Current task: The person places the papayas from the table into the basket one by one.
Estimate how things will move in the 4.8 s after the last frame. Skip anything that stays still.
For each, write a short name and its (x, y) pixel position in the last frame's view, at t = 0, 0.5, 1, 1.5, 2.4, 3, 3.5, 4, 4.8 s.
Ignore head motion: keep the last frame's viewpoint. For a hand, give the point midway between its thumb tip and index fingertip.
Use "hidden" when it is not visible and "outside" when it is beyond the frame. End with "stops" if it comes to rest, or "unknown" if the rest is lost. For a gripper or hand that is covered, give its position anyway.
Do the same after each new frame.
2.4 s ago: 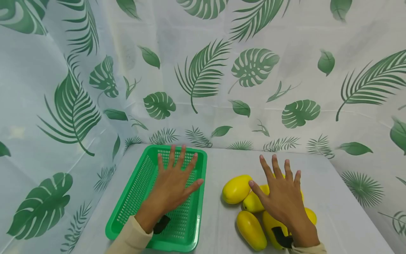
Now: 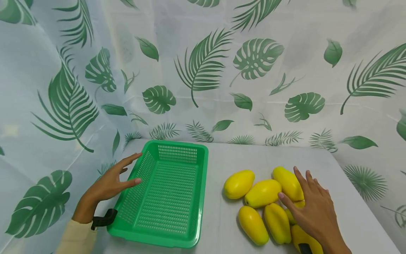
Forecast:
yellow papaya: (287, 183) (287, 183) (287, 183) (287, 183) (287, 183) (287, 183) (287, 180) (286, 172) (271, 166)
left hand: (149, 166) (145, 169) (142, 172) stops
right hand: (293, 180) (304, 184) (304, 182) (298, 180) unknown

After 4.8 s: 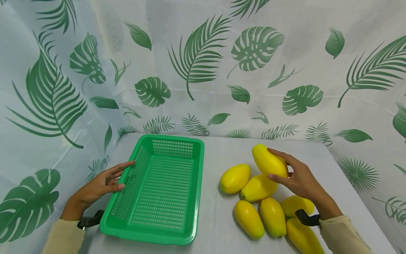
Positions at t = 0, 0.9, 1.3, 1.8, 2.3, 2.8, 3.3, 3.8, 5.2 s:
yellow papaya: (270, 163) (244, 161) (234, 161) (222, 162) (212, 165) (203, 170) (192, 175) (186, 182) (173, 200)
right hand: (274, 162) (251, 160) (240, 161) (228, 161) (218, 164) (208, 169) (198, 174) (190, 181) (177, 198)

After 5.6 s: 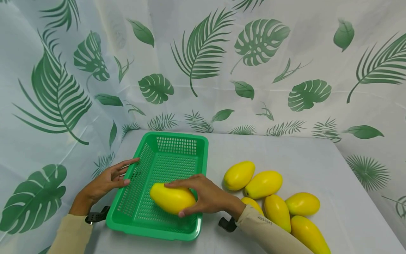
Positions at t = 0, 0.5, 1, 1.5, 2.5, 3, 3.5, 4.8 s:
right hand: (179, 198) (180, 204) (185, 197) (201, 180) (227, 169) (231, 168) (235, 169) (239, 175)

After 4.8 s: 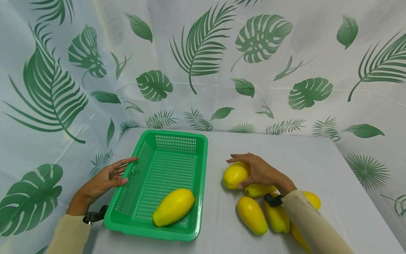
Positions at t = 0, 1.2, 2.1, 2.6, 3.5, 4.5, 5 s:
yellow papaya: (238, 175) (233, 177) (230, 173) (224, 169) (206, 168) (183, 174) (172, 178)
right hand: (239, 174) (237, 178) (234, 173) (228, 171) (210, 169) (187, 176) (176, 181)

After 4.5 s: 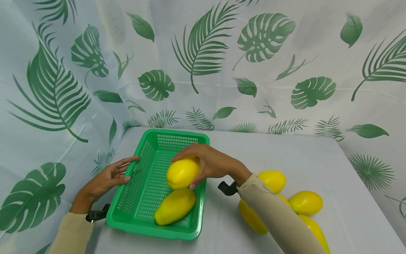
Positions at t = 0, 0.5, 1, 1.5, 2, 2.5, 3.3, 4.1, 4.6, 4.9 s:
yellow papaya: (184, 173) (174, 178) (164, 184) (160, 186) (156, 191) (154, 194) (152, 197) stops
right hand: (188, 175) (177, 180) (168, 186) (164, 187) (160, 191) (158, 195) (159, 198) (182, 179) (205, 169) (216, 165)

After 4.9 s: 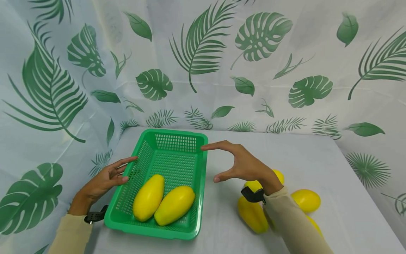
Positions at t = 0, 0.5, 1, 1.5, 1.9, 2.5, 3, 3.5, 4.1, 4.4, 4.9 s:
yellow papaya: (265, 183) (265, 183) (265, 183) (265, 183) (265, 183) (265, 183) (265, 183) (262, 181) (260, 180) (261, 175) (257, 170)
right hand: (215, 164) (232, 160) (246, 162) (257, 164) (263, 166) (267, 172) (268, 178) (266, 179) (266, 177) (267, 174) (264, 167)

